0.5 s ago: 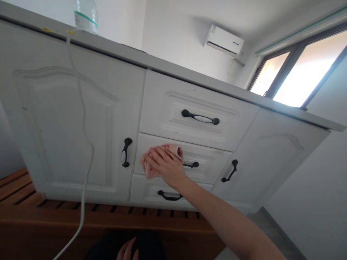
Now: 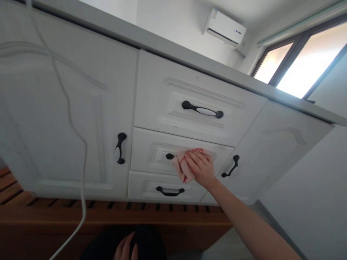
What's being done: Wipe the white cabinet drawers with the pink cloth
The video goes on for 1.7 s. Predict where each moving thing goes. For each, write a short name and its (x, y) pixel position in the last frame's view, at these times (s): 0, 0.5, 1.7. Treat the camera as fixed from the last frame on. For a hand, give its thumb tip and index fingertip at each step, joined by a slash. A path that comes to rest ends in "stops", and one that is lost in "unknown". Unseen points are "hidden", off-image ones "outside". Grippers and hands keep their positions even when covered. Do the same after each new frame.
pink cloth: (190, 163) (202, 178) (174, 178)
right hand: (191, 166)/(187, 157) (198, 179)/(196, 173) (164, 185)/(161, 177)

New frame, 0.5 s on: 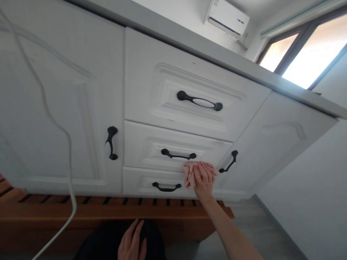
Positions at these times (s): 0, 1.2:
pink cloth: (198, 173) (168, 175)
right hand: (194, 175)/(192, 168) (157, 182)/(153, 174)

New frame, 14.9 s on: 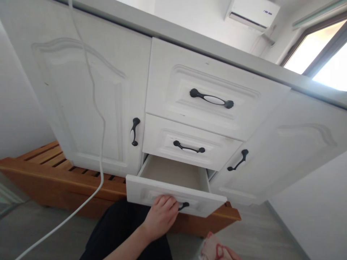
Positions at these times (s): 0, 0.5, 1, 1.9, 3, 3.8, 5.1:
pink cloth: hidden (219, 207) (198, 174) (168, 171) (145, 176) (200, 194) (205, 249)
white drawer with black handle: (175, 200) (176, 175) stops
left hand: (177, 212)/(179, 207) (178, 182)/(180, 181) (153, 209)/(161, 200) (145, 211)/(150, 205) (144, 211)/(150, 204) (147, 212)/(151, 204) outside/(196, 225)

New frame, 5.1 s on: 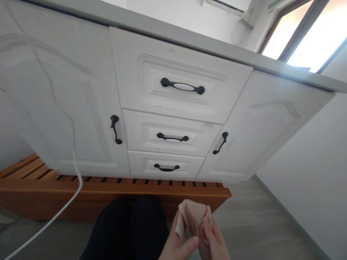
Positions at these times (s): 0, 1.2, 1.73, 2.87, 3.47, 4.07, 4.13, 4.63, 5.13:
pink cloth: (194, 222) (192, 209) (192, 222) (194, 218) (198, 226) (199, 227) (197, 227) (186, 231) (182, 231)
left hand: (192, 238)/(186, 205) (196, 213)/(191, 197) (189, 204)/(191, 196) (185, 210)/(179, 196) (188, 220)/(189, 207) (184, 229)/(189, 199) (186, 230)/(190, 202) (176, 208)/(174, 209) (172, 224)/(176, 217)

